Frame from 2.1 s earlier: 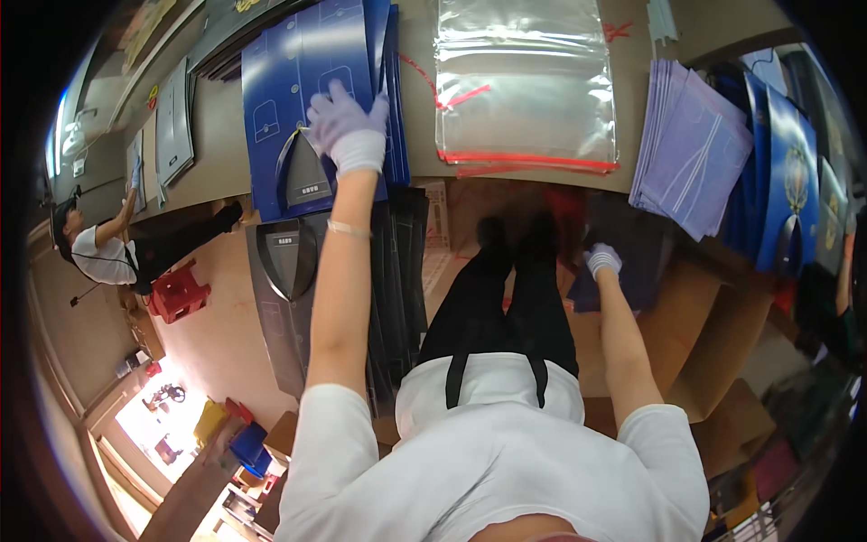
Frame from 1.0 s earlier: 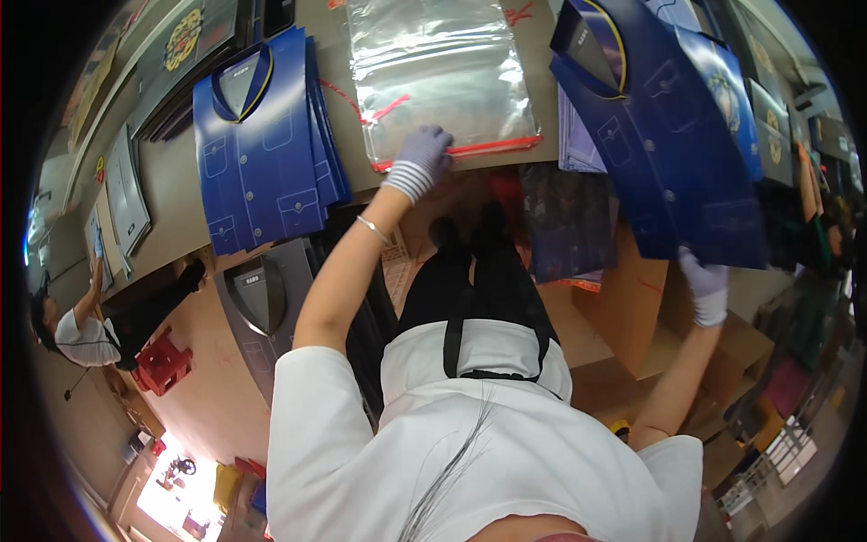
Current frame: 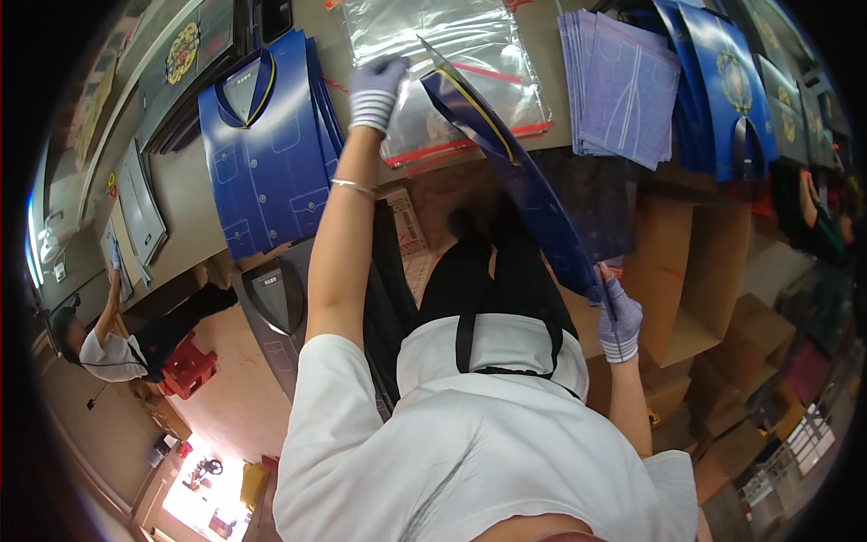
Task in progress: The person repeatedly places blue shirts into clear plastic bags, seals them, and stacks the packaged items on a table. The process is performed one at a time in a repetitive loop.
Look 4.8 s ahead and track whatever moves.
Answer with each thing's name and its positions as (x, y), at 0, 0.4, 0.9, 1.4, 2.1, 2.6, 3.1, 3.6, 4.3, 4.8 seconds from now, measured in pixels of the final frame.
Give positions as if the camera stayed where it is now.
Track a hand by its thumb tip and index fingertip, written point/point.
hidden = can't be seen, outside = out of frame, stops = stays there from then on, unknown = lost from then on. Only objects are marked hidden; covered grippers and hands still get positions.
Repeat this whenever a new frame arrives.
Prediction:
blue paper shirt: (528, 186) (593, 263) (523, 232) (560, 202) (561, 202) (566, 208) (529, 191) (513, 181) (505, 171) (528, 159)
clear plastic bag: (447, 65) (435, 58) (451, 62) (453, 47) (455, 49) (450, 51) (455, 65) (459, 73) (482, 120) (527, 158)
left hand: (404, 62)/(401, 61) (435, 94)/(438, 93) (443, 80)/(440, 73) (433, 115)/(431, 95) (422, 122)/(420, 116) (420, 138)/(419, 128) (437, 134)/(435, 137) (433, 127)/(424, 135) (432, 192)/(434, 186) (481, 292)/(487, 291)
right hand: (601, 289)/(606, 264) (691, 324)/(688, 298) (617, 254)/(620, 245) (633, 269)/(627, 260) (629, 276)/(628, 277) (633, 281)/(629, 284) (577, 275)/(570, 285) (569, 86)/(574, 86) (581, 149)/(581, 147) (612, 219)/(621, 199)

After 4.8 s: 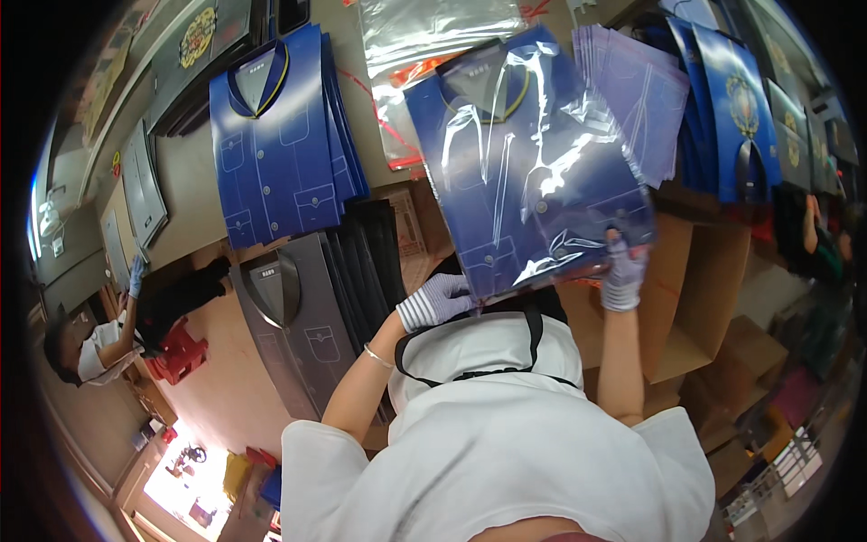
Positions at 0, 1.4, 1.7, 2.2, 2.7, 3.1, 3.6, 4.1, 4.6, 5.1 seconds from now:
blue paper shirt: (531, 169) (507, 60) (448, 83) (408, 115) (393, 127) (392, 128) (386, 149) (413, 144) (401, 144) (401, 125)
clear plastic bag: (531, 169) (507, 60) (448, 81) (409, 117) (394, 129) (393, 130) (387, 151) (414, 146) (402, 146) (401, 125)
lavender paper trousers: (643, 102) (531, 202) (505, 212) (432, 88) (432, 95) (425, 95) (423, 107) (446, 107) (427, 121) (417, 111)
left hand: (477, 299)/(483, 299) (497, 130)/(494, 124) (470, 156)/(467, 149) (419, 198)/(423, 194) (413, 203)/(423, 205) (394, 204)/(411, 209) (399, 205)/(407, 207) (442, 198)/(453, 206) (425, 211)/(442, 214) (366, 185)/(390, 167)
right hand: (611, 234)/(621, 215) (558, 273)/(544, 275) (554, 277)/(538, 283) (505, 189)/(501, 183) (428, 209)/(428, 202) (613, 192)/(617, 187) (411, 218)/(411, 207) (450, 224)/(455, 214) (680, 241)/(683, 239) (547, 142)/(538, 143)

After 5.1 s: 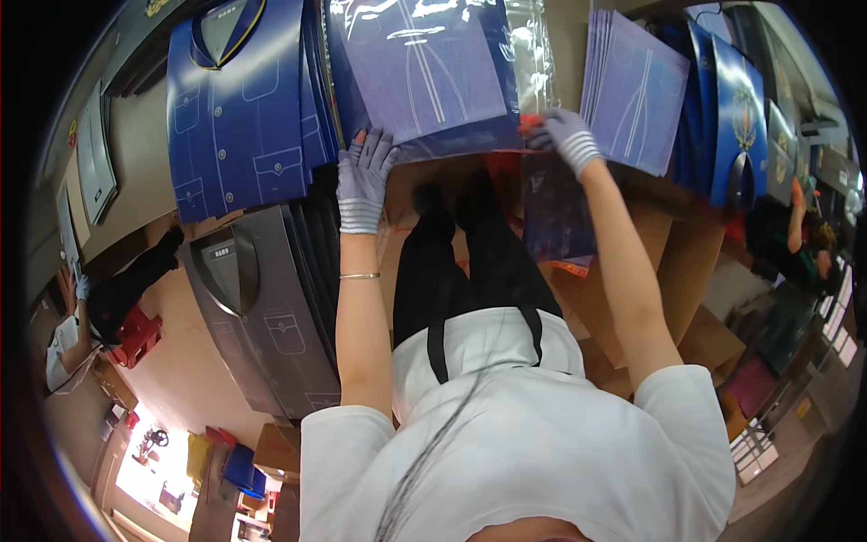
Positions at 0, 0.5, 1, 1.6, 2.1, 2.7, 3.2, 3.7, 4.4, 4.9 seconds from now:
blue paper shirt: (423, 75) (537, 111) (622, 236) (601, 232) stops
clear plastic bag: (423, 75) (537, 111) (622, 236) (601, 232) stops
lavender paper trousers: (424, 65) (531, 97) (630, 226) (609, 220) stops
blue paper shirt: (236, 111) (236, 111) (236, 111) (216, 89) (511, 75) (695, 158) (532, 170) (545, 273) (559, 207) (554, 200)
left hand: (338, 148)/(367, 129) (381, 149)/(401, 142) (461, 196)/(468, 187) (271, 69)/(249, 43) outside (440, 94)/(439, 91) (424, 41)/(424, 45) (437, 62)/(429, 59) (424, 115)/(413, 103) (425, 124)/(425, 119)
right hand: (544, 122)/(534, 121) (629, 89)/(623, 64) (590, 236)/(589, 236) (479, 224)/(466, 205) (503, 136)/(513, 112) (661, 257)/(678, 251) (578, 303)/(587, 281) (647, 329)/(641, 311) (615, 290)/(608, 275) (594, 286)/(585, 284)

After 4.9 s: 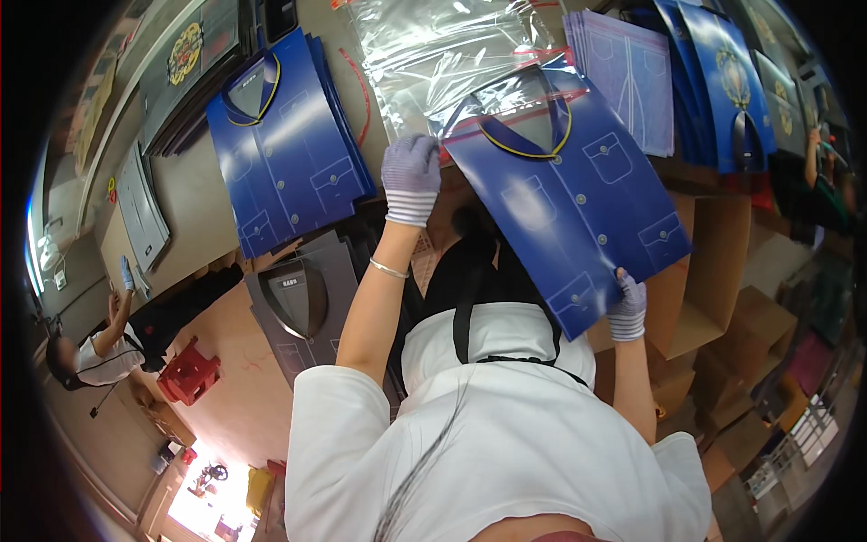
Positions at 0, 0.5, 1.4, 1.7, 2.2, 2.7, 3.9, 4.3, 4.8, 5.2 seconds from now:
blue paper shirt: (566, 196) (517, 174) (498, 176) (508, 166) (504, 59) (477, 80) (482, 75) (480, 83) stops
clear plastic bag: (458, 70) (464, 75) (461, 94) (506, 157) (504, 59) (477, 81) (481, 75) (479, 83) stops
lavender paper trousers: (630, 81) (630, 81) (630, 81) (630, 81) (630, 81) (630, 81) (630, 81) (630, 81) (636, 96) (658, 147)
left hand: (437, 152)/(436, 147) (434, 131)/(426, 137) (414, 161)/(413, 158) (466, 271)/(469, 267) (466, 169)/(488, 166) (455, 139)/(448, 130) (486, 121)/(481, 117) stops
right hand: (621, 270)/(612, 271) (609, 214)/(614, 210) (552, 99)/(557, 100) (588, 234)/(588, 232) (555, 171)/(539, 153) (621, 181)/(615, 190) (587, 225)/(582, 202) (606, 290)/(611, 277) (618, 147)/(611, 154) (654, 220)/(652, 210)

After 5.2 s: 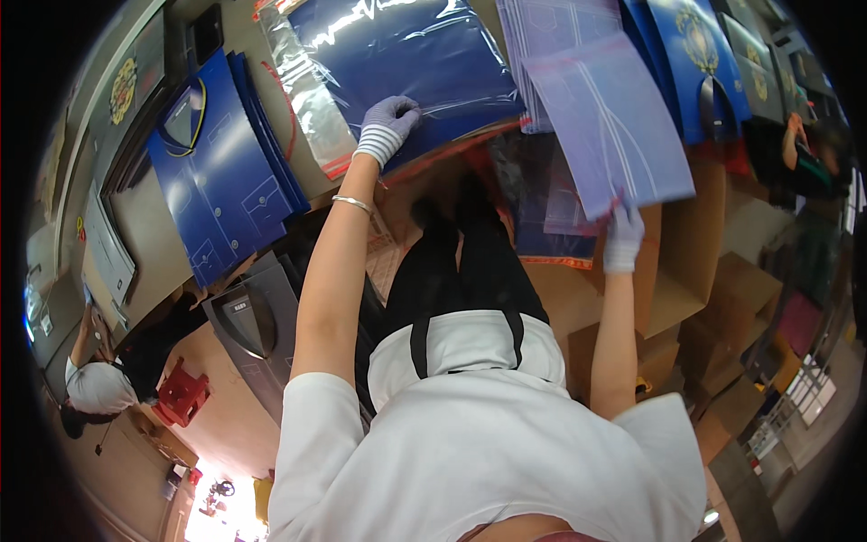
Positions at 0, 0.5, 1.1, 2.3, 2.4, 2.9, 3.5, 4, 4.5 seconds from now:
blue paper shirt: (406, 70) (406, 62) (365, 81) (343, 105) (349, 108) (319, 135) (284, 152) (284, 130) (338, 90)
clear plastic bag: (406, 70) (409, 57) (384, 68) (382, 90) (385, 95) (382, 110) (369, 114) (360, 105) (365, 88)
lavender paper trousers: (610, 125) (525, 213) (513, 224) (473, 141) (426, 109) (372, 89) (356, 93) (358, 90) (368, 75)
left hand: (416, 113)/(413, 110) (434, 99)/(428, 94) (419, 104)/(412, 98) (431, 129)/(428, 125) (434, 130)/(433, 123) (352, 202)/(364, 204) (362, 199)/(370, 200) (349, 192)/(375, 183) (318, 179)/(342, 155)
right hand: (615, 202)/(613, 191) (540, 290)/(532, 291) (535, 302)/(527, 306) (534, 210)/(523, 200) (479, 173)/(464, 165) (441, 205)/(443, 200) (403, 207)/(402, 195) (520, 248)/(514, 230) (457, 30)/(458, 28)

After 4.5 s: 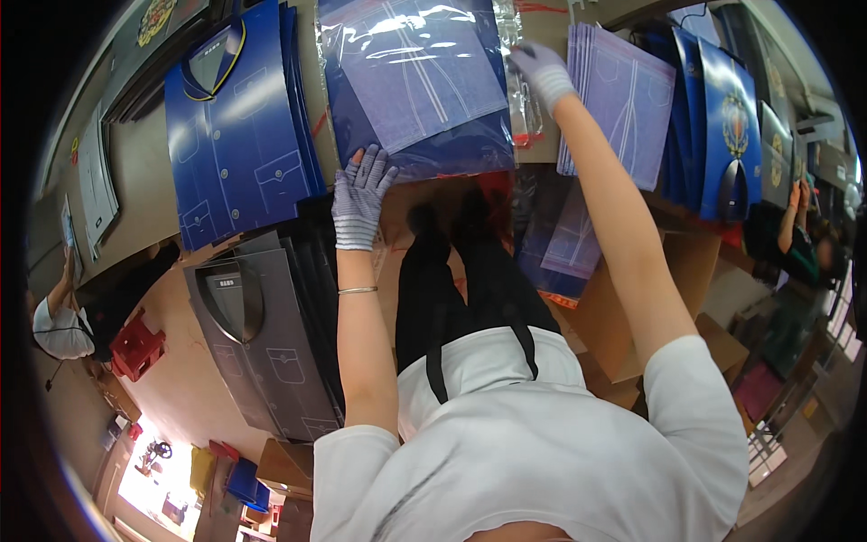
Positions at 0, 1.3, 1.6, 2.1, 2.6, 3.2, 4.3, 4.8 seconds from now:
blue paper shirt: (417, 88) (559, 234) (577, 354) (577, 354) (577, 354) (577, 354) hidden hidden
clear plastic bag: (417, 88) (560, 226) (571, 253) (571, 253) (571, 253) (571, 253) hidden hidden
blue paper shirt: (232, 133) (216, 149) (221, 137) (253, 125) (247, 130) (602, 117) (578, 188) (539, 251)
clear plastic bag: hidden (412, 82) (412, 82) (412, 82) (412, 82) (377, 76) (420, 59) (439, 61)
left hand: (335, 169)/(364, 150) (282, 133)/(265, 132) (286, 92)/(274, 69) (212, 154)/(189, 171) (186, 154)/(182, 168) (397, 137)/(400, 118) (392, 67)/(390, 63) (430, 122)/(421, 108)
right hand: (512, 52)/(511, 50) (530, 236)/(536, 221) (434, 247)/(428, 227) (453, 262)/(449, 246) (409, 258)/(404, 243) (621, 220)/(624, 208) (624, 306)/(634, 291) (626, 291)/(624, 282)

